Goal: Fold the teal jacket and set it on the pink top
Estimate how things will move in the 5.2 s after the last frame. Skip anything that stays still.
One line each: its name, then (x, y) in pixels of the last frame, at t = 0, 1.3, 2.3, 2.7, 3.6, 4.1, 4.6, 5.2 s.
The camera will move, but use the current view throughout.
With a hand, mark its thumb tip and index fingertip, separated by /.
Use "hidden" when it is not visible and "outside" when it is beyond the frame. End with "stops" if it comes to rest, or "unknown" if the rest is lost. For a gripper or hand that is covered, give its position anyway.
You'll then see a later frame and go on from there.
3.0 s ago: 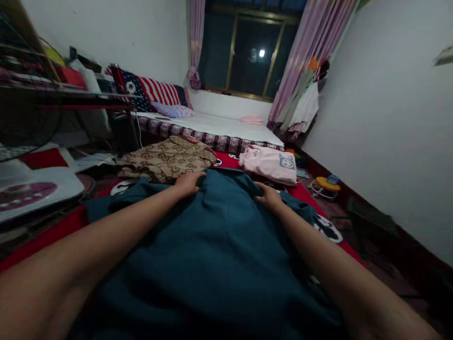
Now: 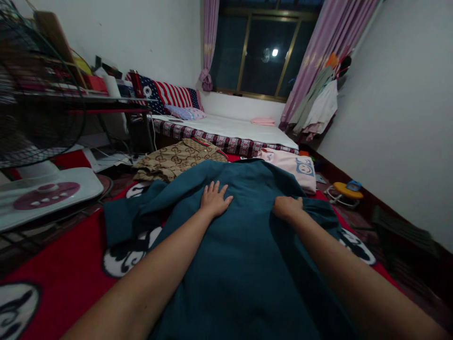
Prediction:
teal jacket: (237, 236) (224, 248) (229, 271) (231, 277) (254, 250) (257, 242) (262, 240) (261, 229)
left hand: (233, 197)/(226, 186) (142, 202)/(138, 202) (162, 258)/(156, 248) (145, 300)/(154, 286) (254, 224)/(244, 204) (255, 230)/(246, 209) (258, 238)/(253, 213) (259, 245)/(259, 218)
right hand: (272, 206)/(272, 204) (249, 206)/(244, 203) (241, 217)/(236, 213) (233, 206)/(231, 200) (269, 200)/(270, 196) (251, 175)/(256, 173) unknown

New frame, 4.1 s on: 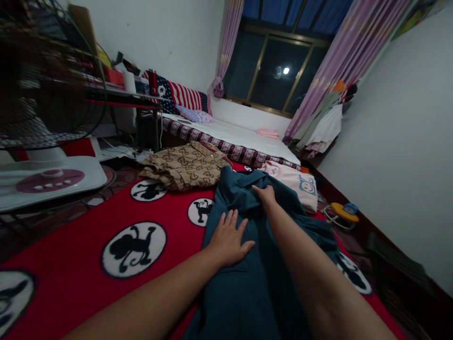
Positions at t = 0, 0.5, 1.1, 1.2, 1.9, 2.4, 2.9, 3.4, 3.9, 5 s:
teal jacket: (255, 255) (261, 254) (262, 244) (262, 244) (259, 239) (257, 246) (259, 260) (265, 259) (256, 255) (257, 266)
left hand: (255, 243)/(247, 220) (257, 251)/(254, 225) (258, 259)/(260, 231) (257, 247)/(261, 227) (246, 217)/(247, 216) (225, 206)/(228, 202) (225, 209)/(226, 200) (246, 203)/(249, 191) (247, 215)/(246, 204) (229, 192)/(229, 192)

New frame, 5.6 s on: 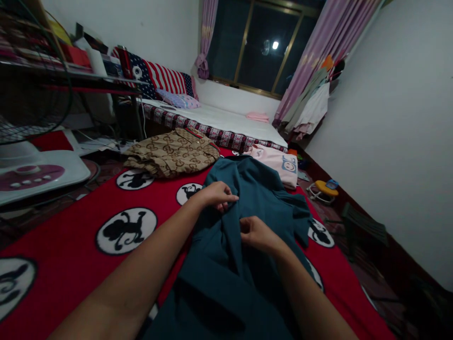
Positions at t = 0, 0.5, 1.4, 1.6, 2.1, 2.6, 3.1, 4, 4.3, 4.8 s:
teal jacket: (241, 236) (244, 245) (249, 250) (250, 249) (253, 254) (254, 242) (254, 233) (254, 233) (243, 235) (245, 237)
left hand: (239, 201)/(230, 204) (218, 305)/(220, 270) outside (204, 294)/(216, 273) (207, 248)/(206, 246) unknown
right hand: (234, 237)/(240, 237) (237, 242)/(239, 241) (248, 235)/(249, 235) (252, 234)/(252, 231) (239, 262)/(235, 240) (230, 255)/(220, 233) (216, 237)/(217, 213) (203, 249)/(207, 220) (293, 206)/(290, 198) (308, 210)/(315, 216)

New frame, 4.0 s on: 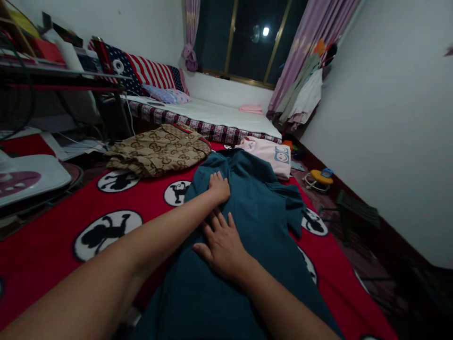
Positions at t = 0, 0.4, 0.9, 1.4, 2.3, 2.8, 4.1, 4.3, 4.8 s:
teal jacket: (241, 231) (234, 231) (239, 232) (239, 238) (222, 260) (215, 268) (227, 270) (222, 274) (221, 278)
left hand: (228, 186)/(225, 179) (227, 190)/(227, 181) (228, 190)/(228, 183) (236, 193)/(234, 196) (205, 225)/(221, 229) (180, 256)/(197, 247) (145, 262)/(166, 256) (127, 320)/(118, 330) outside
right hand: (191, 249)/(196, 218) (285, 198)/(282, 189) (301, 201)/(308, 206) (323, 105)/(305, 111) (258, 306)/(215, 293) (239, 264)/(236, 251) outside/(214, 323) outside/(227, 327) outside

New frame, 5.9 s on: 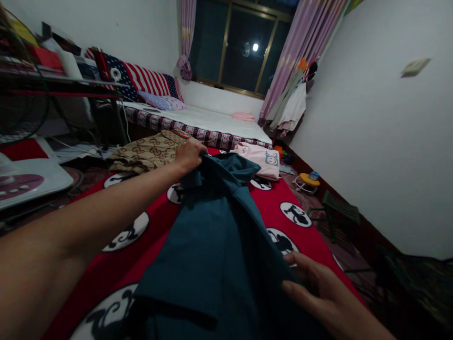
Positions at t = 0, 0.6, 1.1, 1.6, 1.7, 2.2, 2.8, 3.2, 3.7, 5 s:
teal jacket: (223, 238) (216, 227) (219, 215) (220, 213) (219, 213) (216, 212) (212, 215) (209, 217) (215, 226) (213, 225)
left hand: (200, 155)/(206, 156) (240, 214)/(243, 204) (238, 217)/(241, 208) (239, 217)/(241, 208) (239, 210)/(240, 205) (190, 173)/(182, 164) (178, 155)/(178, 151) (191, 149)/(192, 143) (217, 212)/(219, 204) (233, 205)/(236, 202)
right hand: (278, 283)/(268, 266) (225, 265)/(217, 261) (268, 173)/(260, 162) (250, 168)/(244, 168) (245, 167)/(243, 165) (235, 166)/(240, 161) (221, 173)/(227, 166) (228, 172)/(226, 173) (247, 189)/(238, 196) (251, 276)/(237, 265)

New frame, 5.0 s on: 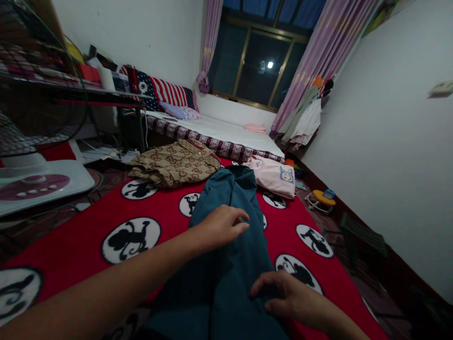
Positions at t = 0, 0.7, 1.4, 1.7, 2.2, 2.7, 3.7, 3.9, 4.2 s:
teal jacket: (226, 246) (227, 233) (227, 244) (228, 249) (227, 248) (233, 197) (228, 247) (228, 239) (227, 240)
left hand: (249, 227)/(251, 222) (260, 247)/(257, 225) (235, 200)/(238, 206) (222, 207)/(226, 207) (181, 263)/(196, 265) (214, 183)/(210, 187) (211, 204)/(209, 201) (209, 207)/(204, 191) (230, 219)/(229, 209)
right hand: (267, 315)/(250, 297) (242, 186)/(240, 175) (236, 206)/(236, 195) (255, 243)/(244, 230) (272, 325)/(247, 303) unknown

